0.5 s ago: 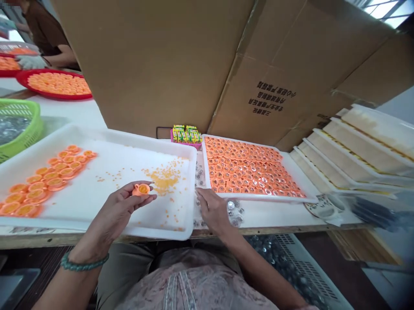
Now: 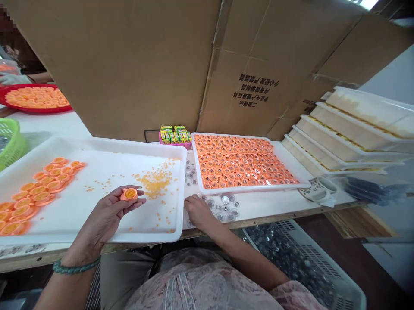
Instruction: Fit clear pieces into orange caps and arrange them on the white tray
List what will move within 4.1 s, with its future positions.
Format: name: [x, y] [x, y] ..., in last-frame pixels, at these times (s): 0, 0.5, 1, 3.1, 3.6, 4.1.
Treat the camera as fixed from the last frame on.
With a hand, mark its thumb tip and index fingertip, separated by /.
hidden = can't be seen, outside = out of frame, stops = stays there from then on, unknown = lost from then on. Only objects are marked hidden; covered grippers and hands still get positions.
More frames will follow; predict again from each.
orange cap: [129, 195] [134, 197] [133, 200] [281, 149] [275, 150] hidden
clear round plastic piece: hidden [183, 201] [153, 201] hidden hidden hidden
left hand: [139, 197]/[139, 189] [140, 202]/[143, 190] [140, 206]/[143, 194] unknown
right hand: [189, 207]/[185, 208] [182, 197]/[181, 187] [154, 195]/[159, 191] [281, 145]/[278, 149] [281, 149]/[283, 151] [238, 128]/[235, 129]

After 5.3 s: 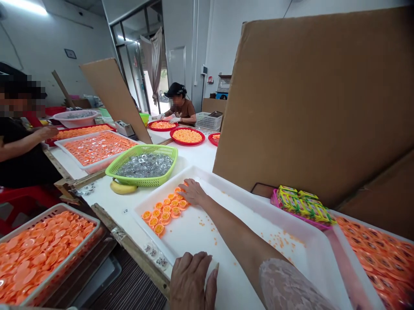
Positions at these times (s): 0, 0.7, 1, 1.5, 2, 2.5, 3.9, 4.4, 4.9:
bunch of orange caps: [180, 194] [180, 205] [192, 220] [221, 268] [249, 265] stops
orange cap: hidden hidden hidden hidden hidden [243, 293] outside outside outside
left hand: [213, 270]/[214, 258] [212, 273]/[215, 262] [212, 273]/[216, 264] [212, 272]/[212, 264] [240, 297]/[220, 287] [249, 305]/[239, 298] outside outside/[300, 309] outside
right hand: [179, 193]/[180, 188] [179, 199]/[177, 191] [186, 211]/[184, 201] [214, 265]/[209, 240] outside/[371, 308] outside outside outside outside

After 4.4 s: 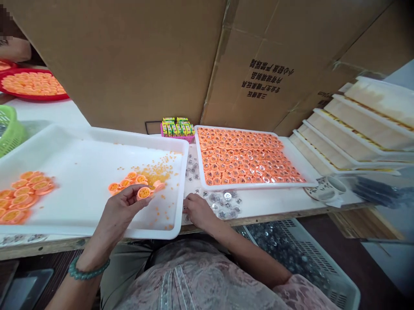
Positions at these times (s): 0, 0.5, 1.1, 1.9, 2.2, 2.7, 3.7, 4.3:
orange cap: [144, 194] [147, 193] [140, 194] [142, 196] [141, 197] [140, 200] [207, 148] hidden
clear round plastic piece: hidden [194, 202] [154, 192] [151, 188] [141, 195] [141, 197] [207, 147] hidden
left hand: [153, 198]/[148, 187] [154, 198]/[152, 187] [149, 199]/[145, 189] [150, 200]/[144, 194] [150, 199]/[142, 193] [148, 201]/[146, 194] [130, 189]/[125, 182] [111, 186]/[110, 182]
right hand: [185, 210]/[183, 208] [193, 202]/[196, 203] [154, 193]/[154, 190] [151, 186]/[154, 185] [140, 190]/[145, 188] [139, 192]/[146, 192] [206, 144]/[209, 148] [155, 192]/[151, 185]

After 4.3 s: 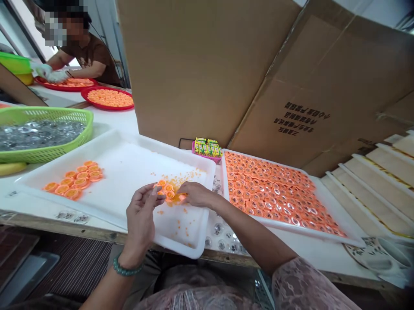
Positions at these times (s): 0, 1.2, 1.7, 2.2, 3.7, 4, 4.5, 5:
left hand: [158, 190]/[155, 185] [178, 212]/[175, 207] [174, 210]/[176, 206] [183, 201]/[181, 192] [183, 205]/[177, 199] [181, 205]/[176, 199] [182, 206]/[179, 202] [184, 207]/[180, 199]
right hand: [182, 204]/[178, 196] [187, 200]/[176, 191] [185, 206]/[178, 206] [188, 186]/[185, 185] [196, 210]/[183, 195] [194, 210]/[182, 196] [187, 203]/[181, 204] [189, 201]/[186, 194]

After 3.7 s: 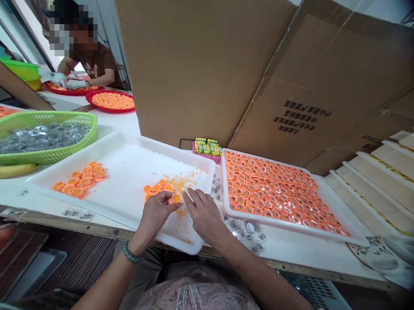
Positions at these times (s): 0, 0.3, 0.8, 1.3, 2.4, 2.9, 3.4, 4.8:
left hand: [182, 203]/[177, 198] [180, 203]/[176, 197] [181, 204]/[178, 200] [183, 205]/[179, 197] [181, 197]/[178, 195] [178, 199]/[175, 197] [176, 196]/[174, 194] [173, 192]/[171, 191]
right hand: [195, 208]/[182, 193] [193, 208]/[181, 194] [186, 201]/[180, 202] [188, 199]/[185, 192] [208, 217]/[208, 206] [203, 203]/[203, 194] [205, 218]/[202, 216] [185, 198]/[185, 190]

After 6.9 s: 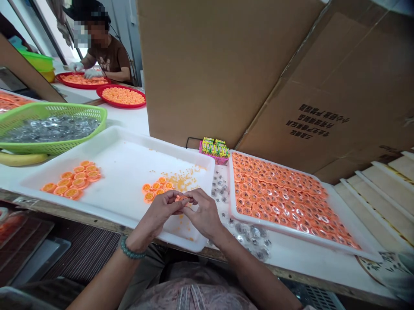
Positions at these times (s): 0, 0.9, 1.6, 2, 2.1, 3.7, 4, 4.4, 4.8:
left hand: [188, 199]/[187, 198] [191, 206]/[192, 199] [190, 206]/[185, 191] [192, 209]/[187, 192] [192, 212]/[188, 193] [168, 189]/[165, 186] [148, 181]/[148, 179] [144, 182]/[146, 181] [161, 185]/[164, 182]
right hand: [185, 206]/[181, 196] [188, 208]/[182, 196] [191, 208]/[186, 195] [186, 203]/[184, 198] [185, 205]/[185, 202] [248, 175]/[249, 180] [211, 173]/[208, 171] [171, 196]/[167, 191] [174, 198]/[171, 192]

